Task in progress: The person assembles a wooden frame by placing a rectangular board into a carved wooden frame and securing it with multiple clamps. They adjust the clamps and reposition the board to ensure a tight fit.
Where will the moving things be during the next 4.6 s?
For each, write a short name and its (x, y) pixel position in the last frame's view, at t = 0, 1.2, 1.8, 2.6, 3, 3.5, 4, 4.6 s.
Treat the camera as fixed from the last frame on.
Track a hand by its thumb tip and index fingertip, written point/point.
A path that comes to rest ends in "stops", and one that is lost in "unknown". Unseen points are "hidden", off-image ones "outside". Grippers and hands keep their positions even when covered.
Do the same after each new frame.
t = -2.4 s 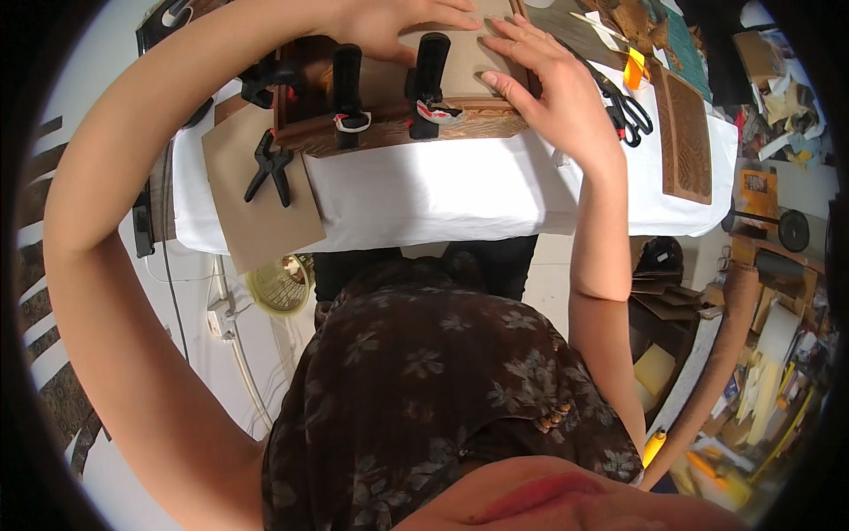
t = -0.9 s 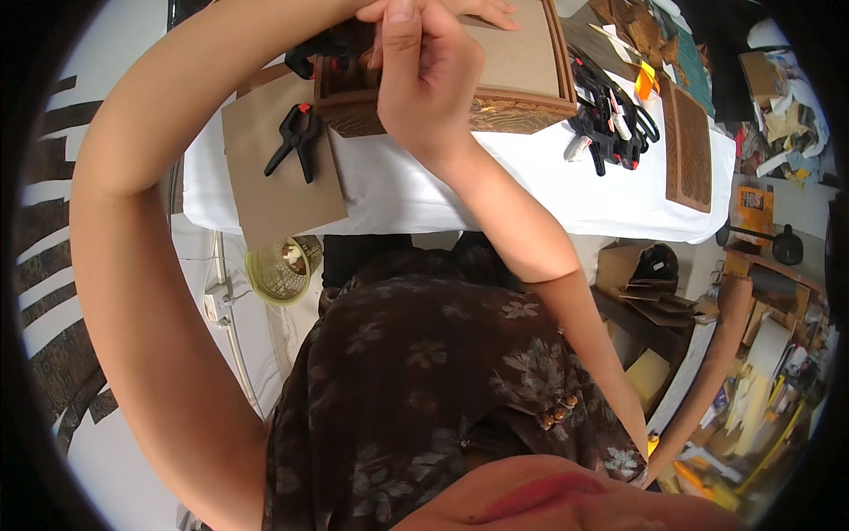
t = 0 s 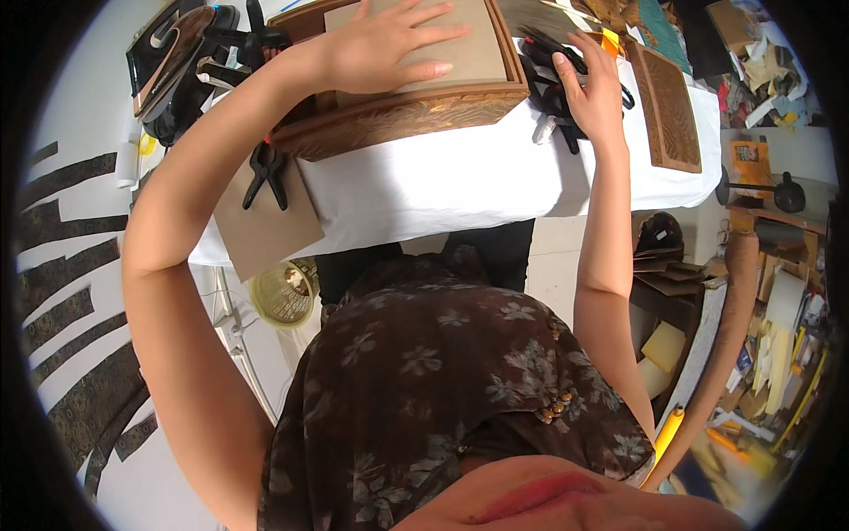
grey-beige rectangular board: (418, 46) (414, 48) (413, 52) (396, 70) (391, 75) (385, 78) stops
left hand: (442, 67)/(454, 30) (442, 67)/(462, 24) (445, 61)/(457, 25) (430, 70)/(450, 25) (427, 71)/(449, 22) (416, 78)/(446, 23) stops
right hand: (552, 57)/(567, 37) (526, 57)/(505, 33) (524, 59)/(504, 29) (532, 69)/(507, 30) (529, 68)/(505, 27) (529, 64)/(505, 24) stops

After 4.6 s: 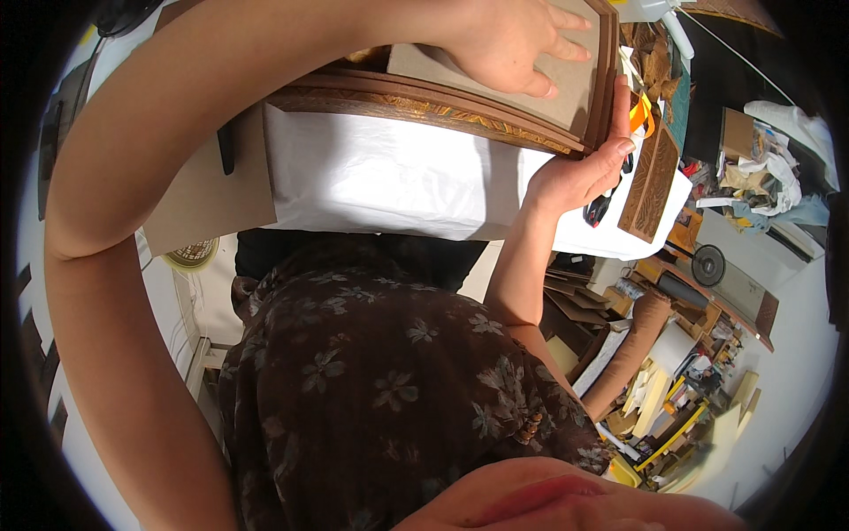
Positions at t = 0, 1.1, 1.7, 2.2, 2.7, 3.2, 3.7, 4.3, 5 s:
grey-beige rectangular board: (491, 56) (509, 38) (531, 50) (590, 46) (558, 38) (541, 31) (508, 23) stops
left hand: (550, 93)/(595, 51) (528, 78)/(571, 39) (587, 84)/(609, 44) (599, 58)/(628, 31) (603, 79)/(603, 27) (592, 114)/(601, 66) (575, 95)/(588, 48) stops
right hand: (639, 148)/(626, 82) (613, 112)/(615, 79) (615, 114)/(607, 79) (632, 132)/(625, 108) (635, 140)/(631, 114) (628, 130)/(614, 91) (612, 121)/(605, 86) stops

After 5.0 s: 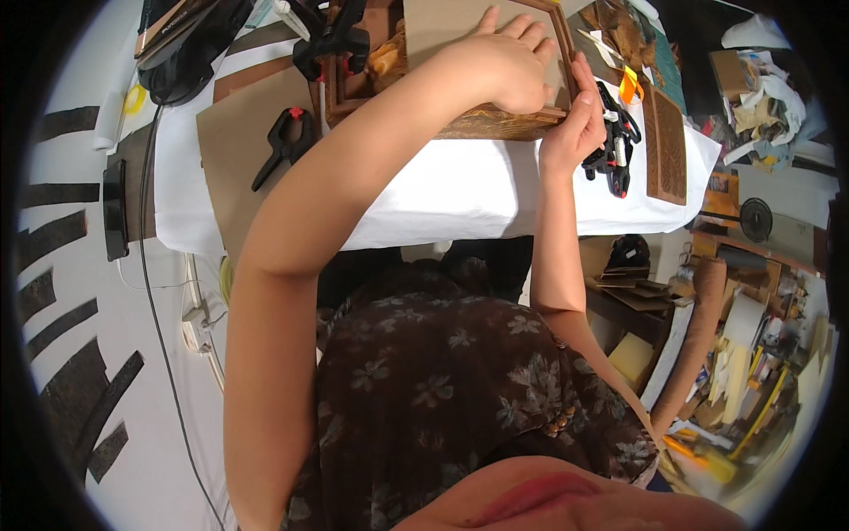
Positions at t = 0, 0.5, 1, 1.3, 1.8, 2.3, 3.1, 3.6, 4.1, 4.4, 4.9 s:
grey-beige rectangular board: (475, 40) (476, 42) (480, 43) (479, 43) (483, 43) (476, 28) (481, 45) (503, 42) (625, 53) (645, 67) (534, 43)
left hand: (544, 84)/(545, 41) (547, 88)/(546, 41) (554, 87)/(551, 40) (554, 90)/(552, 41) (560, 94)/(548, 40) (536, 53)/(523, 21) (445, 57)/(421, 20) (444, 18)/outside outside (322, 52)/(336, 22) (347, 91)/(346, 82)
right hand: (591, 94)/(576, 65) (590, 93)/(575, 64) (601, 99)/(595, 62) (601, 99)/(595, 61) (596, 85)/(574, 58) (581, 60)/(550, 43) (571, 60)/(542, 44) (575, 56)/(562, 38) (668, 63)/(662, 41) (663, 124)/(660, 109) (611, 89)/(619, 70)

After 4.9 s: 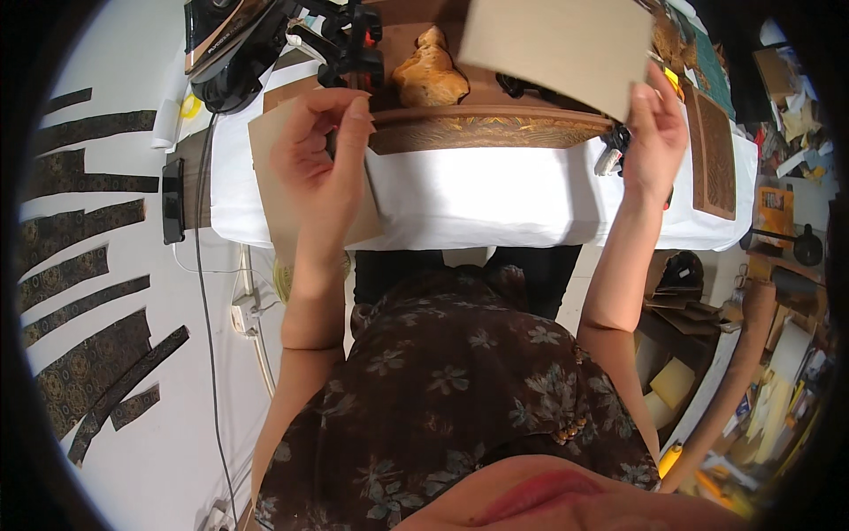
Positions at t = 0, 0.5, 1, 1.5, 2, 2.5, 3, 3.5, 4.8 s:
grey-beige rectangular board: (557, 46) (478, 55) (460, 54) (698, 94) hidden hidden hidden hidden hidden
left hand: (362, 107)/(360, 99) (403, 104)/(403, 92) (487, 129)/(472, 75) (369, 205)/(372, 193) (347, 272)/(350, 273) (355, 218)/(357, 214) (354, 156)/(350, 152) (346, 152)/(352, 152) (311, 253)/(306, 251)
right hand: (638, 90)/(647, 69) (553, 62)/(558, 39) (523, 68)/(533, 43) (710, 153)/(715, 147) (689, 147)/(685, 141) (388, 262)/(383, 257) (376, 278)/(367, 275) (377, 278)/(366, 276) (370, 281)/(361, 279)

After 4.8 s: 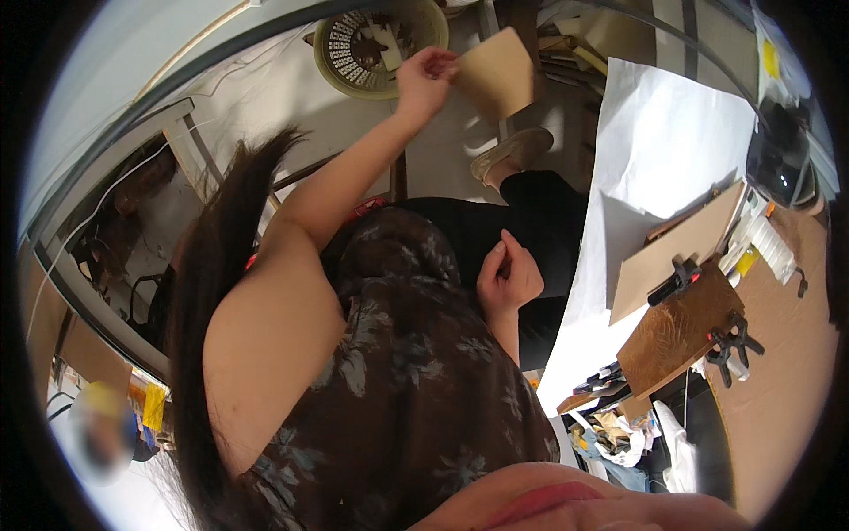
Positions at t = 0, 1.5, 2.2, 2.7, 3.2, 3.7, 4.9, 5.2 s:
grey-beige rectangular board: hidden (637, 408) (637, 408) (637, 408) (637, 408) (637, 408) (686, 337) (681, 318)
tan cardboard piece: (495, 74) (692, 316) (693, 301) (690, 310) (683, 386) (706, 381) (702, 163) (689, 147)
left hand: (456, 70)/(456, 59) (708, 401)/(713, 395) (740, 370)/(758, 364) (711, 379)/(718, 380) (679, 396)/(721, 419) (683, 404)/(724, 410) (667, 208)/(734, 158) (653, 186)/(718, 145)
right hand: (505, 241)/(507, 230) (680, 355)/(688, 345) (690, 338)/(685, 327) (689, 347)/(687, 340) (681, 410)/(696, 399) (655, 411)/(657, 402) (655, 376)/(668, 381) (651, 366)/(665, 366)

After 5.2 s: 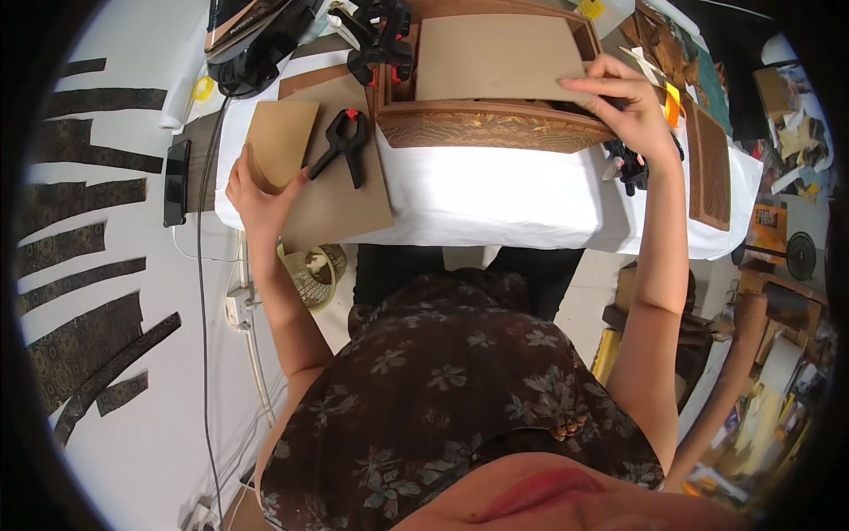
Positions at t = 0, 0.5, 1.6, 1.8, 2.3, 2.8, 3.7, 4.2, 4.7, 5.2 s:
grey-beige rectangular board: (499, 58) (475, 58) (471, 58) (472, 59) (472, 59) (472, 59) (663, 90) (671, 135) stops
tan cardboard piece: (280, 141) (284, 145) (284, 145) (284, 145) (284, 145) (284, 145) (244, 73) (479, 38) (471, 43) (462, 58)
black spring clamp with red tips: (379, 58) (379, 58) (358, 42) (278, 64) (246, 110) (237, 125) (235, 135) stops
black spring clamp with white-wrapped handle: (371, 21) (371, 21) (371, 21) (371, 21) (561, 67) (646, 115) hidden hidden hidden hidden
left hand: (303, 175)/(248, 146) (317, 135)/(296, 97) outside/(310, 5) (249, 25)/(272, 22) (252, 106)/(258, 95) (257, 117)/(244, 124) (188, 56)/(193, 56) outside outside (386, 31)/(366, 5)
right hand: (586, 103)/(564, 85) (558, 81)/(550, 71) (540, 34)/(555, 28) outside outside (642, 98)/(656, 94) (698, 137)/(703, 138) (543, 88)/outside (506, 96)/outside (491, 99)/(484, 20)

